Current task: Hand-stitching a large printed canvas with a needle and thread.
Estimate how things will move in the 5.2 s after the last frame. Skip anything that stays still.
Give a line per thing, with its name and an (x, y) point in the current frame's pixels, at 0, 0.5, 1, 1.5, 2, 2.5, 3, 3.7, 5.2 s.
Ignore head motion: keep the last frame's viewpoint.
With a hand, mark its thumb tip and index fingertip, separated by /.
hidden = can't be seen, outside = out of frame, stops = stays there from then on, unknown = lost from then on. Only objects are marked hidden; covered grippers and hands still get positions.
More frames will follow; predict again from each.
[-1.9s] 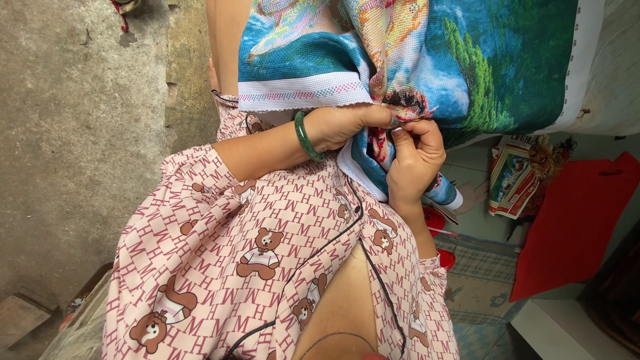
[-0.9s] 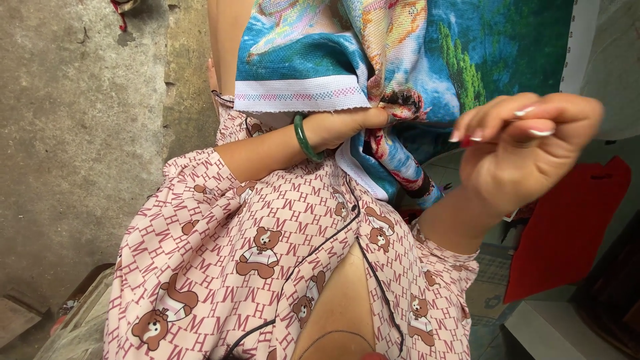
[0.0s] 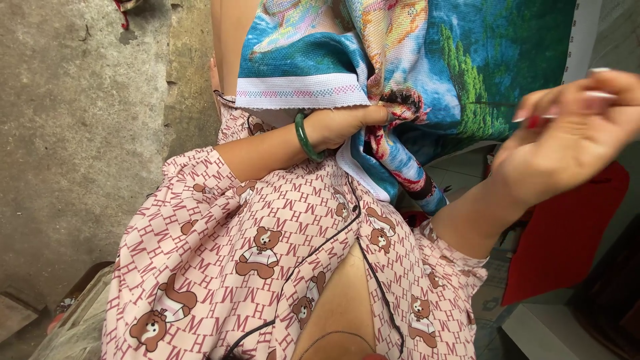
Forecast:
sewing needle with dark thread: (586, 82) (401, 121) (401, 120) (403, 124) (400, 125) (403, 125) (404, 124) (405, 123) (505, 170)
left hand: (391, 113)/(405, 101) (413, 106)/(411, 110) (415, 110)/(417, 112) (417, 122)/(414, 112) (411, 113)/(411, 110) (420, 115)/(418, 114) (415, 123)/(413, 120) (406, 116)/(405, 118) (393, 98)/(404, 104)
right hand: (584, 90)/(588, 85) (407, 131)/(408, 119) (409, 127)/(408, 118) (410, 127)/(410, 120) (406, 128)/(407, 124) (409, 120)/(409, 123) (409, 117)/(409, 123) (407, 116)/(410, 123) (517, 178)/(516, 162)

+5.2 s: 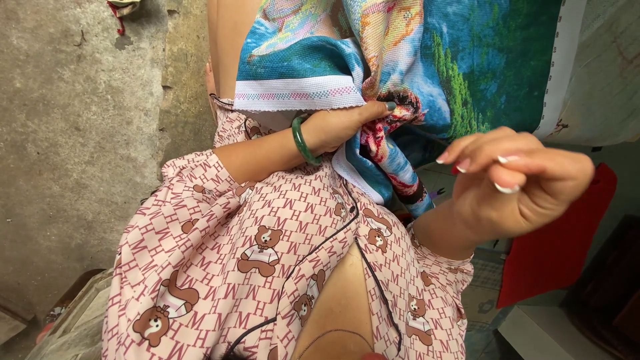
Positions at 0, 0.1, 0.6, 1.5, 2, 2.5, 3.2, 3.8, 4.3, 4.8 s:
sewing needle with dark thread: (494, 169) (522, 193) (545, 233) (474, 218) (409, 149) (390, 127) (387, 129) (387, 130) (388, 129) (393, 130)
left hand: (388, 103)/(398, 110) (384, 105)/(393, 111) (385, 105)/(398, 114) (384, 120)/(398, 110) (405, 121)/(408, 122) (397, 107)/(404, 110) (404, 113)/(408, 121) (401, 113)/(406, 120) (397, 114)/(399, 117) (398, 120)/(399, 120)
right hand: (505, 175)/(504, 161) (534, 203)/(539, 182) (551, 231)/(560, 230) (469, 217)/(479, 214) (423, 153)/(418, 152) (396, 134)/(397, 127) (391, 134)/(394, 129) (392, 134)/(394, 130) (392, 129)/(393, 130) (396, 130)/(397, 135)

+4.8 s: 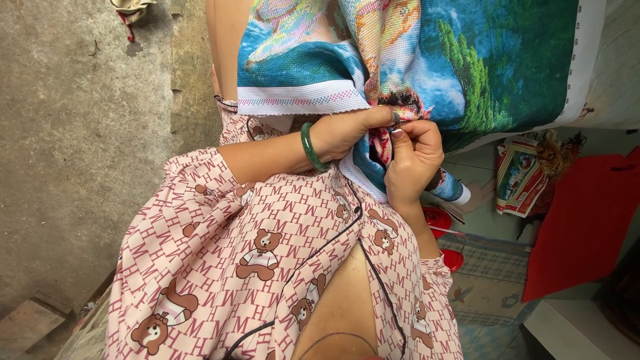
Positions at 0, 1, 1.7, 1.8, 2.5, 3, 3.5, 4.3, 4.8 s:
sewing needle with dark thread: (396, 125) (437, 132) (635, 135) (639, 124) (437, 118) (401, 119) (393, 119) (387, 127) (388, 127)
left hand: (401, 114)/(404, 113) (422, 117)/(423, 116) (389, 117)/(408, 114) (389, 114)/(410, 115) (415, 117)/(412, 117) (408, 111)/(406, 113) (397, 110)/(407, 111) (409, 112)/(405, 103) (398, 110)/(405, 106)
right hand: (399, 124)/(401, 130) (460, 127)/(438, 138) outside/(604, 145) outside/(596, 148) (449, 114)/(444, 114) (407, 118)/(399, 126) (396, 127)/(400, 123) (392, 134)/(392, 125) (394, 135)/(394, 126)

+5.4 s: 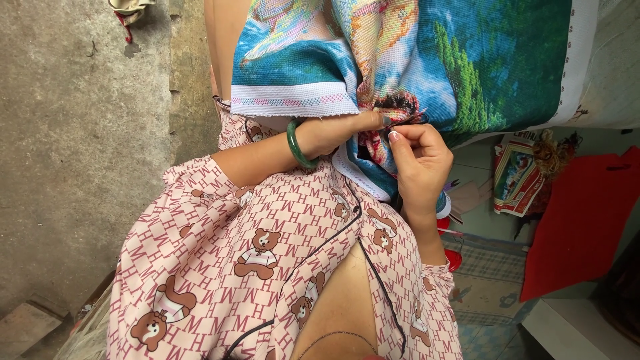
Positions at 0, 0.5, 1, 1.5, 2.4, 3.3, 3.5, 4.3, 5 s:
left hand: (407, 105)/(402, 110) (403, 115)/(400, 112) (405, 121)/(401, 117) (400, 100)/(397, 114) (397, 108)/(396, 107) (394, 123)/(395, 120) (399, 120)/(401, 119) (406, 126)/(411, 125) (409, 117)/(409, 115)

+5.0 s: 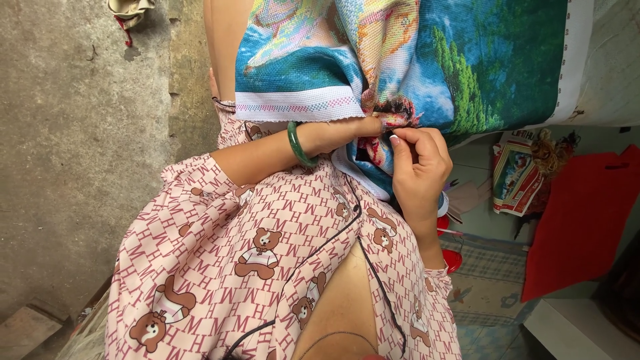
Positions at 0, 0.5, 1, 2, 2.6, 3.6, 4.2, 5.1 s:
large printed cross-stitch canvas: (401, 68) (402, 69) (399, 65) (401, 66) (402, 62) (399, 58) (397, 59) (419, 56)
sewing needle with dark thread: (390, 131) (394, 130) (398, 128) (396, 132) (393, 123) (428, 250) (428, 143) hidden
left hand: (408, 117)/(407, 115) (398, 119)/(403, 118) (406, 117)/(407, 117) (411, 115)/(409, 114) (401, 108)/(400, 115) (389, 91)/(389, 96) (413, 98)/(407, 106) (406, 90)/(419, 106)
right hand: (399, 133)/(396, 131) (409, 128)/(399, 131) (404, 118)/(401, 126) (400, 121)/(400, 127) (395, 128)/(392, 125) (431, 250)/(428, 249) (434, 151)/(433, 140) (439, 285)/(452, 263)

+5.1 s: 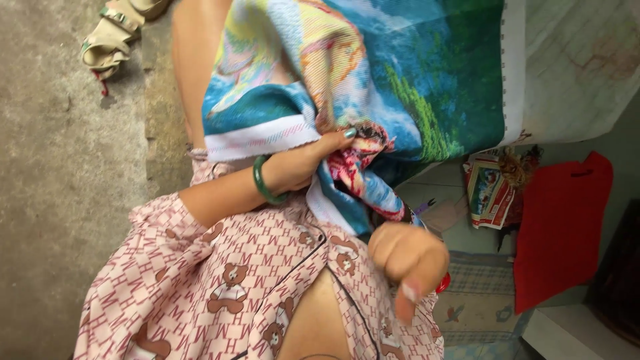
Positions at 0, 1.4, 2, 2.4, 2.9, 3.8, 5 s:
sewing needle with dark thread: hidden (417, 148) (354, 162) (353, 161) (354, 161) (350, 160) (362, 159)
left hand: (353, 129)/(369, 141) (378, 151)/(358, 143) (377, 145)/(361, 142) (374, 142)/(360, 141) (367, 136)/(357, 138) (368, 139)/(352, 138) (365, 143)/(357, 142)
right hand: (403, 303)/(409, 280) (425, 145)/(417, 144) (357, 169)/(356, 163) (357, 167)/(356, 161) (358, 167)/(358, 162) (354, 162)/(355, 159) (366, 156)/(367, 159)

